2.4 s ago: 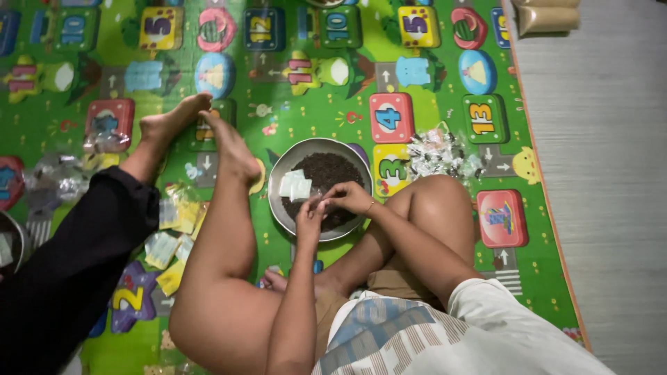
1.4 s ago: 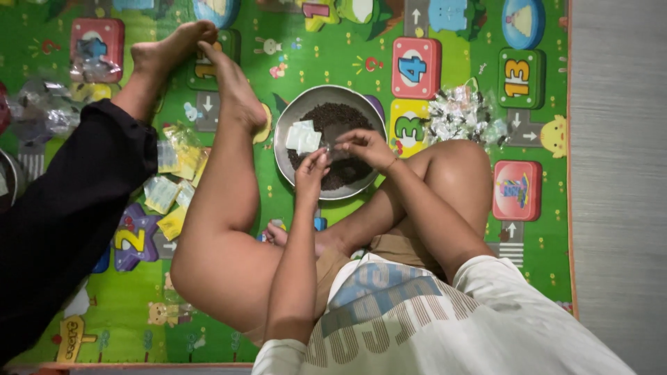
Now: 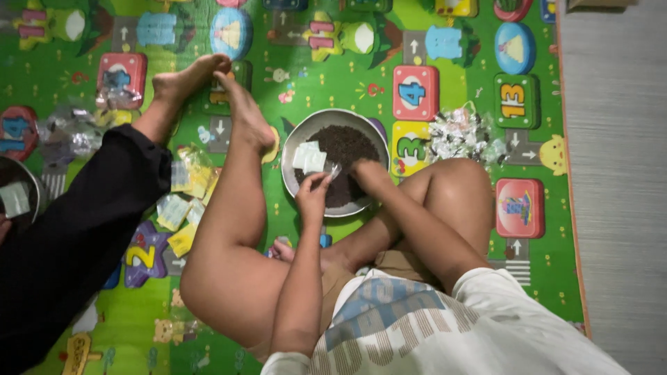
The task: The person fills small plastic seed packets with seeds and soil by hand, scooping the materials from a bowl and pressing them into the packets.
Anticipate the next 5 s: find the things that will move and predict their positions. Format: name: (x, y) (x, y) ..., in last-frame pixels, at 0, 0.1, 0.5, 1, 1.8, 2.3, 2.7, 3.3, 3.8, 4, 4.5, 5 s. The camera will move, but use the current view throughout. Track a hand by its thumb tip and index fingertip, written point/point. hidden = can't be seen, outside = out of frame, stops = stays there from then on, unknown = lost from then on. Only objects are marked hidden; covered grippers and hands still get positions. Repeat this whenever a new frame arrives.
small clear plastic packet: (333, 171) (333, 170) (337, 173) (339, 172) (339, 174) (339, 173) (339, 173) (338, 180) stops
right hand: (352, 174)/(354, 175) (347, 168)/(347, 164) (345, 164)/(343, 160) (349, 167)/(337, 163) (351, 169)/(336, 164) (344, 169)/(333, 163) (343, 165)/(332, 160) (340, 177)/(337, 171) (340, 176)/(337, 171) (338, 179)/(336, 171) (339, 184)/(336, 175) (340, 184)/(336, 173)

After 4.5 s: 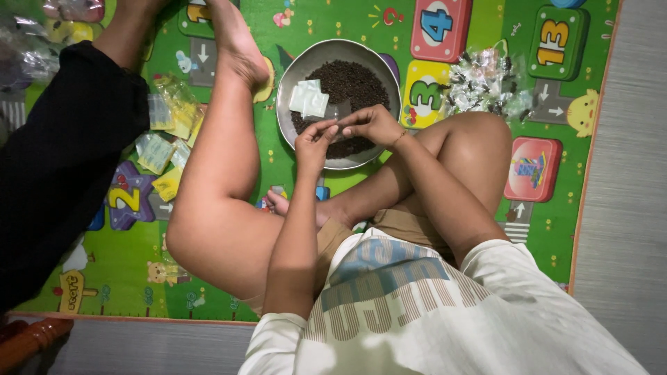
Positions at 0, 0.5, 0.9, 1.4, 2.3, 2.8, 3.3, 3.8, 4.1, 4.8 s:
right hand: (340, 133)/(337, 122) (341, 133)/(337, 119) (341, 134)/(337, 118) (338, 136)/(340, 129) (339, 134)/(336, 127) (338, 131)/(339, 127) (339, 132)/(341, 126) (342, 114)/(343, 116) (348, 108)/(343, 111) (340, 126)/(338, 118)

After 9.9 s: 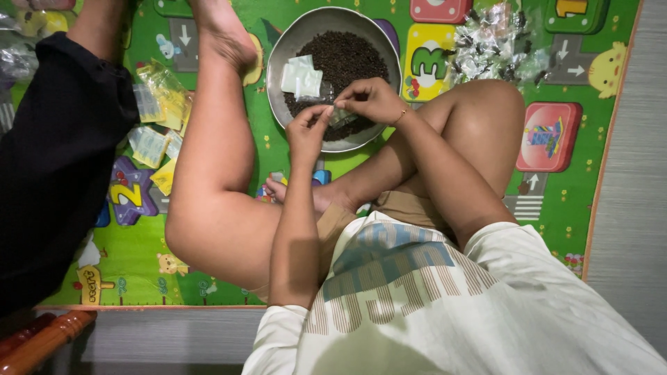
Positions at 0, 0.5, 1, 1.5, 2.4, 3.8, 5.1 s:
small clear plastic packet: (341, 116) (339, 114) (340, 114) (335, 109) (335, 116) (333, 108) (359, 88)
left hand: (332, 109)/(331, 106) (333, 111)/(334, 109) (335, 112)/(335, 110) (325, 113)/(323, 107) (329, 114)/(330, 113) (323, 112)/(322, 110) (311, 113)/(311, 108)
right hand: (335, 108)/(335, 102) (337, 110)/(337, 104) (342, 108)/(342, 103) (364, 91)/(360, 88) (335, 110)/(339, 107) (339, 105)/(338, 93) (365, 80)/(367, 80)

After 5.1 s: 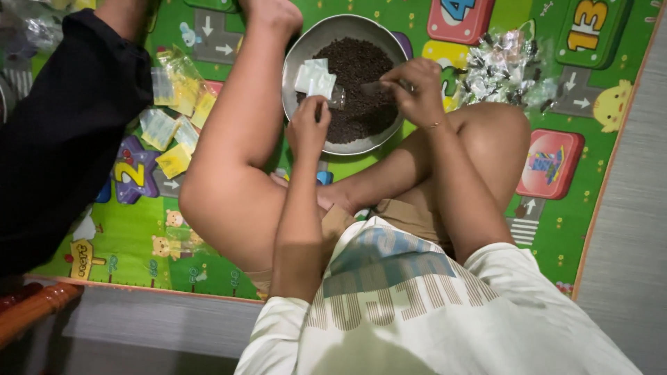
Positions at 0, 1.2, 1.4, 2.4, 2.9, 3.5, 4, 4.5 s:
small clear plastic packet: (374, 87) (367, 93) (358, 104) (353, 114) (351, 113) (354, 113) (354, 112) (421, 47)
left hand: (324, 108)/(325, 103) (327, 106)/(328, 100) (340, 108)/(339, 97) (345, 112)/(345, 109) (350, 111)/(350, 113) (348, 110)/(348, 110) (348, 114)/(348, 110) (327, 105)/(324, 104)
right hand: (381, 80)/(383, 80) (374, 85)/(374, 83) (361, 96)/(361, 94) (351, 106)/(351, 106) (350, 112)/(356, 106) (370, 97)/(377, 89) (359, 108)/(361, 106) (437, 46)/(434, 34)

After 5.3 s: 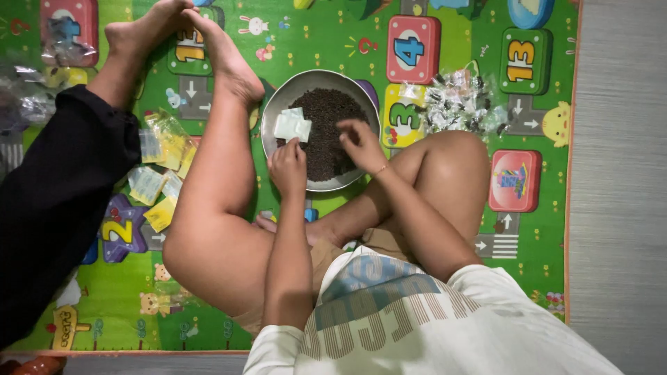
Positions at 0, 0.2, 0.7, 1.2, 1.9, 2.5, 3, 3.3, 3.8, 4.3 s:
small clear plastic packet: (306, 144) (314, 145) (307, 149) (317, 152) (315, 157) (318, 155) (324, 155) (323, 152) (326, 146) (333, 153)
left hand: (297, 148)/(298, 139) (311, 145)/(307, 139) (309, 147)/(306, 151) (316, 145)/(317, 151) (306, 145)/(304, 143) (313, 143)/(315, 145) (314, 144)/(326, 140) (314, 142)/(328, 139) (332, 156)/(321, 128) (336, 169)/(333, 141)
right hand: (340, 136)/(337, 123) (322, 147)/(324, 132) (315, 163)/(307, 141) (321, 156)/(318, 145) (315, 156)/(314, 148) (320, 153)/(327, 149) (324, 155)/(329, 144) (323, 153)/(323, 143) (332, 144)/(330, 136) (330, 157)/(330, 156)

